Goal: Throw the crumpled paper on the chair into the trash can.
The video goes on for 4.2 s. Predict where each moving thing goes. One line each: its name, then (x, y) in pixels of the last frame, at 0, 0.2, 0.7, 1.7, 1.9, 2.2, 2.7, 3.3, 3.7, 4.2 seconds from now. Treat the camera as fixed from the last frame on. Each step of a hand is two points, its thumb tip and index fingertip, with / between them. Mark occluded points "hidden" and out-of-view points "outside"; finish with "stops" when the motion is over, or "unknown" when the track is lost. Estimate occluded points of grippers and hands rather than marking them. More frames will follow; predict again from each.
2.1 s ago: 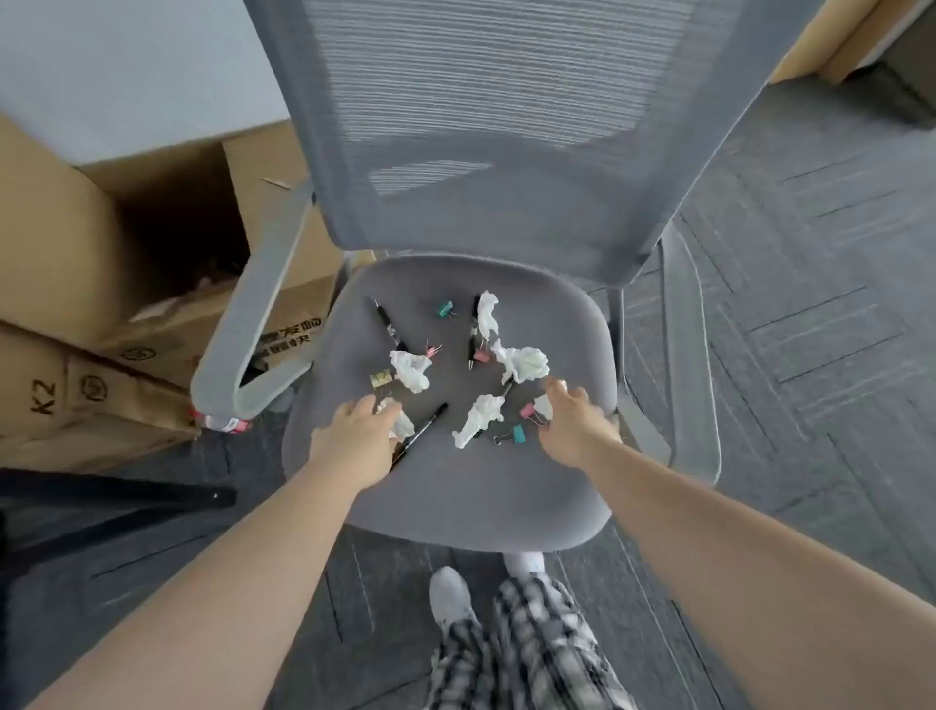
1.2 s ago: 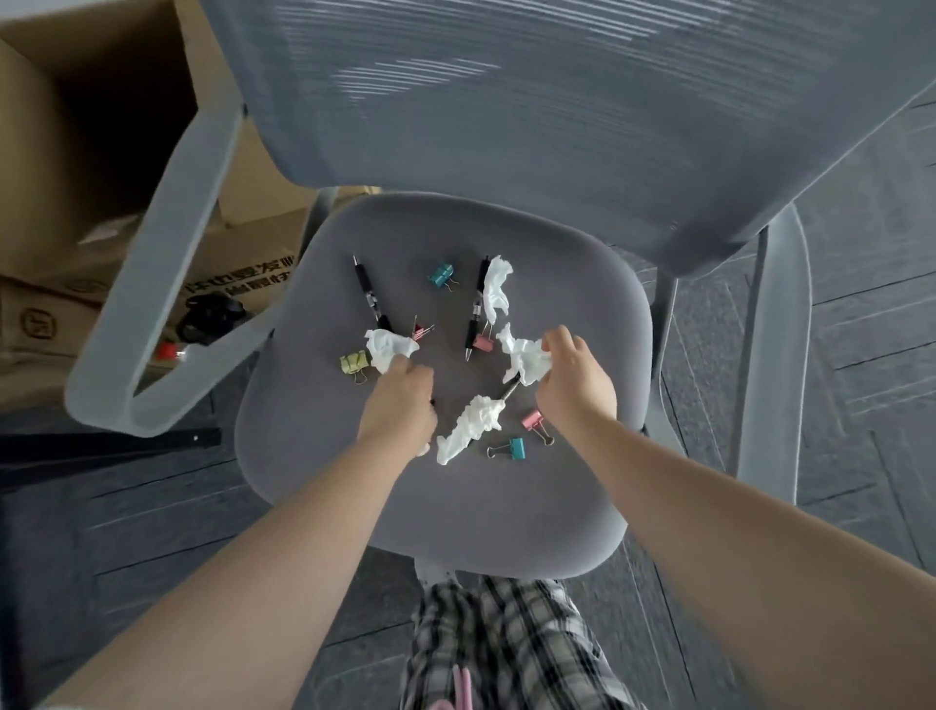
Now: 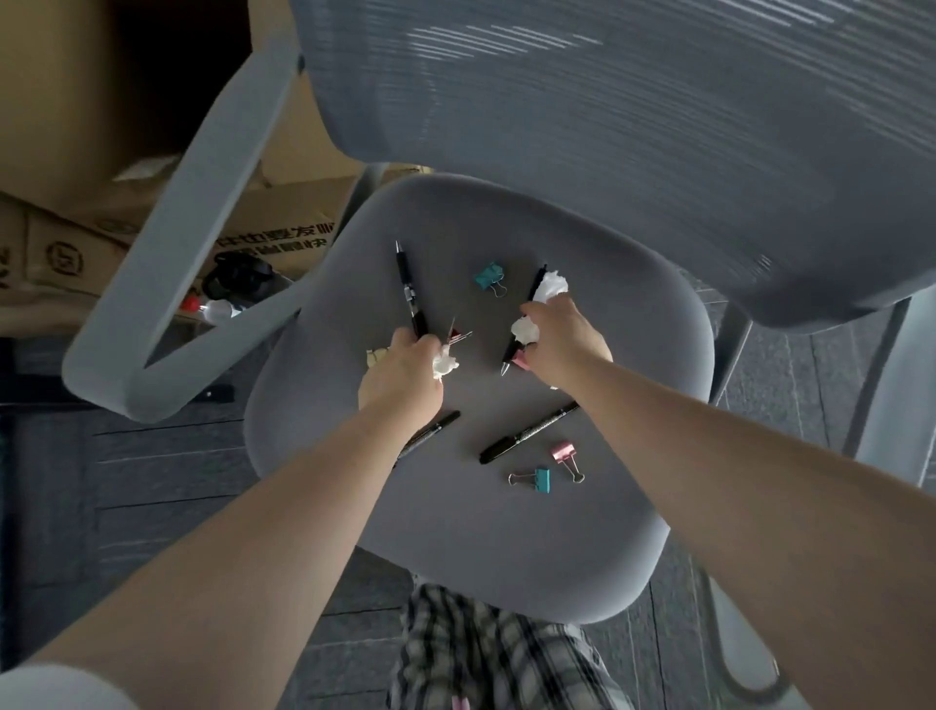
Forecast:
crumpled white paper: (525, 331) (529, 327) (498, 328) outside outside outside outside outside outside hidden
crumpled white paper: (443, 362) (441, 355) (361, 393) outside outside outside outside outside outside outside
crumpled white paper: (551, 287) (561, 290) (525, 267) outside outside outside outside outside hidden hidden
left hand: (427, 374)/(431, 349) (429, 368)/(428, 350) (347, 410)/(342, 383) outside outside outside outside outside outside outside
right hand: (533, 351)/(523, 312) (550, 335)/(541, 329) (530, 332)/(521, 341) outside outside outside outside outside outside outside

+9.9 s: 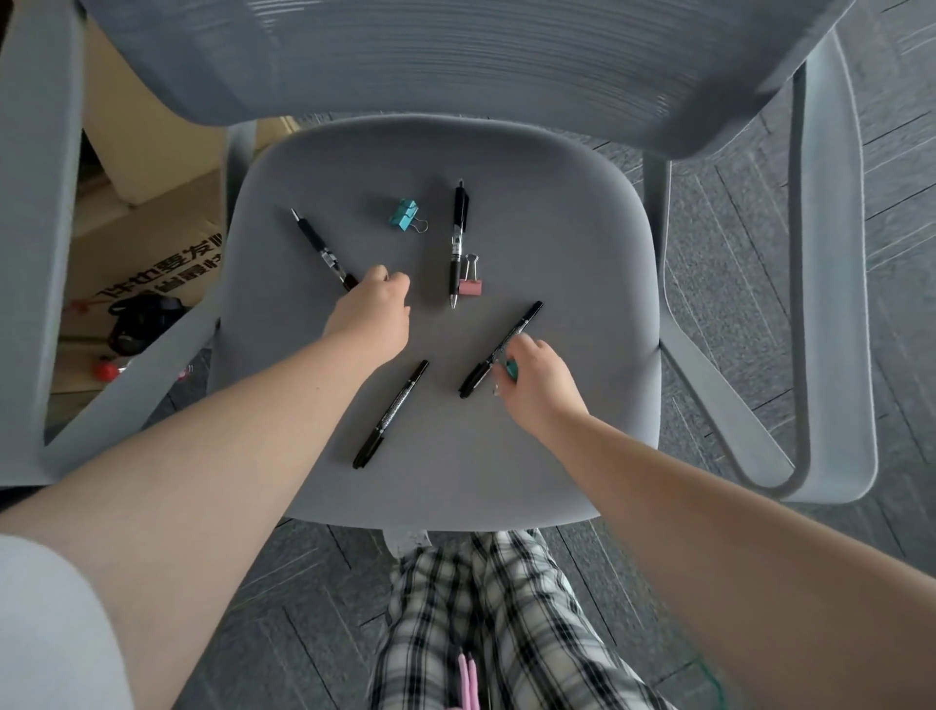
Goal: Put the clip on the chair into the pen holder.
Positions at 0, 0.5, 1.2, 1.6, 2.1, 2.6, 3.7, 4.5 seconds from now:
pink binder clip: (469, 288) (468, 286) (471, 280) (495, 279) (441, 256) (108, 659) hidden hidden
teal binder clip: (510, 367) hidden hidden hidden hidden hidden hidden outside
teal binder clip: (405, 215) (405, 215) (415, 243) (405, 269) (296, 303) outside hidden hidden
left hand: (399, 303)/(389, 300) (395, 237)/(399, 176) (410, 251)/(406, 230) (399, 272)/(389, 255) (302, 317)/(279, 283) outside unknown
right hand: (502, 364)/(515, 370) (492, 277)/(491, 271) (465, 288)/(481, 293) (498, 290)/(500, 292) (449, 271)/(454, 279) (137, 653)/(154, 695) unknown

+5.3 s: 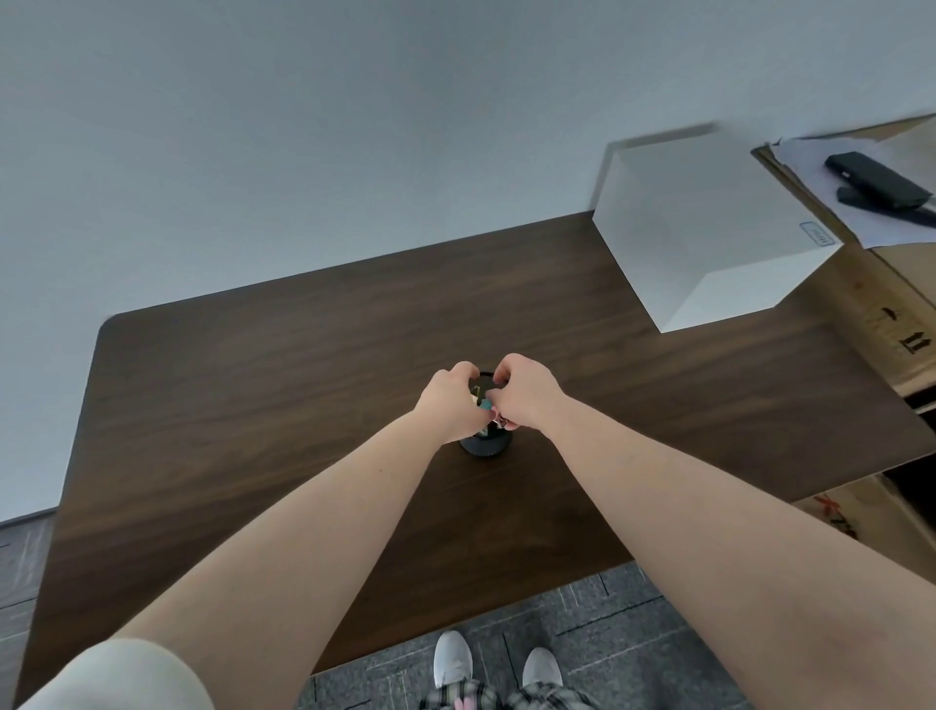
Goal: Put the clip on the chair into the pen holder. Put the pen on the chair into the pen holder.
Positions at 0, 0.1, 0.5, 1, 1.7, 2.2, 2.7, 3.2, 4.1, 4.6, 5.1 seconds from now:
yellow binder clip: (477, 394) (481, 401) (496, 419) stops
left hand: (492, 410)/(474, 371) (490, 414)/(474, 370) (511, 396)/(503, 351) (701, 454)/(712, 409) outside outside outside outside outside outside outside
right hand: (494, 392)/(497, 378) (497, 390)/(498, 377) (530, 381)/(531, 365) (738, 471)/(749, 452) outside outside outside outside outside outside outside

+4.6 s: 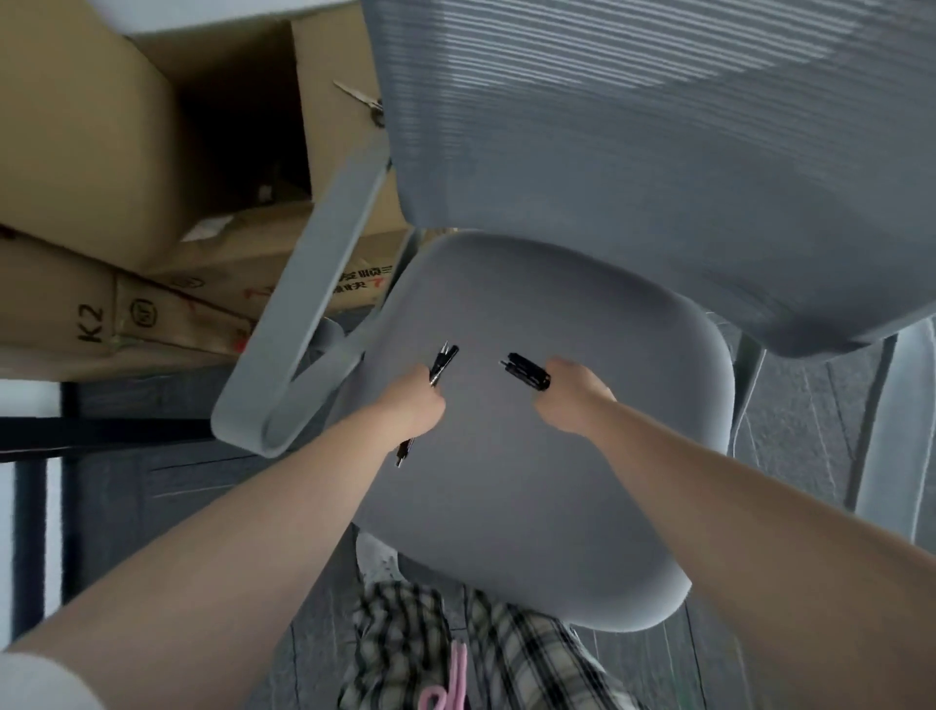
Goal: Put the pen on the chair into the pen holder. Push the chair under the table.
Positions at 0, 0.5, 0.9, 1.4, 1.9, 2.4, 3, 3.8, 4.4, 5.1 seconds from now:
black click pen: (433, 378) (209, 409) outside hidden hidden outside outside hidden hidden hidden
black click pen: (532, 373) (374, 374) outside hidden hidden outside outside hidden hidden hidden
black marker pen: (437, 375) (296, 349) outside outside outside outside outside hidden hidden hidden
black marker pen: (525, 376) (365, 380) outside hidden hidden outside outside hidden hidden hidden
left hand: (430, 390)/(429, 393) (234, 428)/(246, 430) outside unknown
right hand: (553, 393)/(546, 391) (422, 393)/(409, 402) outside unknown

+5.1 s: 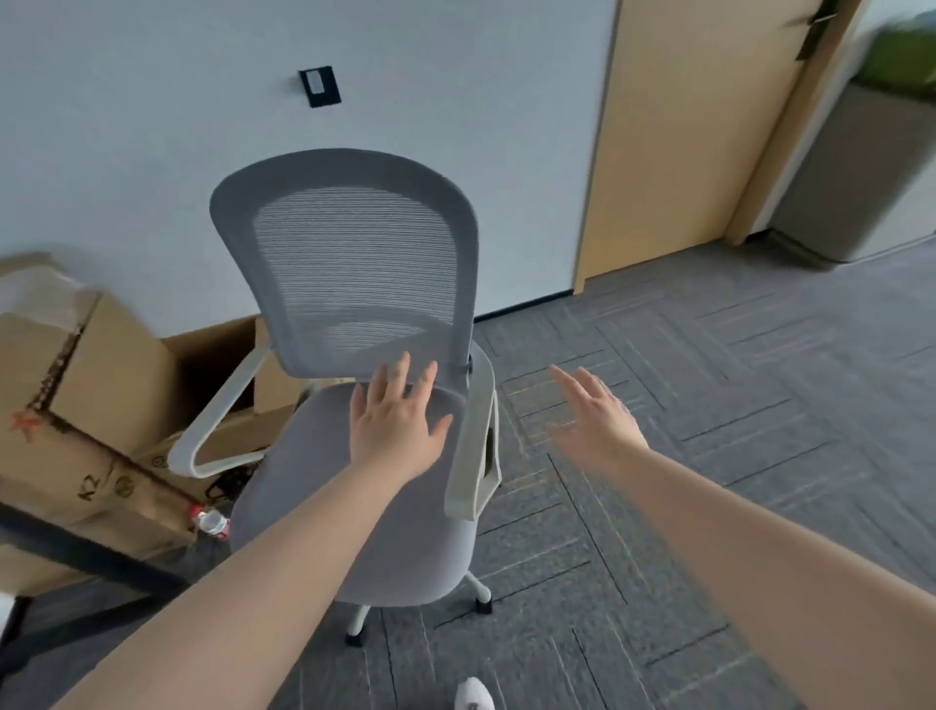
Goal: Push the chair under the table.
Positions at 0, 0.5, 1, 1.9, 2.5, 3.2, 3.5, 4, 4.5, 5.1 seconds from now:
gray mesh office chair: (373, 395) (373, 395) (373, 395) (398, 403) (407, 427) (403, 501) (386, 545) (290, 617) (204, 702) outside
left hand: (451, 409)/(430, 353) (470, 211)/(439, 169) (426, 153)/(391, 149) (429, 176)/(389, 140) (444, 180)/(410, 188) (456, 275)/(411, 290) (436, 343)/(383, 353) (244, 501)/(166, 515) outside outside
right hand: (552, 422)/(553, 361) (543, 261)/(537, 210) (458, 190)/(438, 148) (358, 180)/(312, 141) (410, 202)/(367, 190) (421, 275)/(377, 254) (403, 329)/(349, 303) (266, 433)/(199, 397) (95, 564)/(3, 517) outside

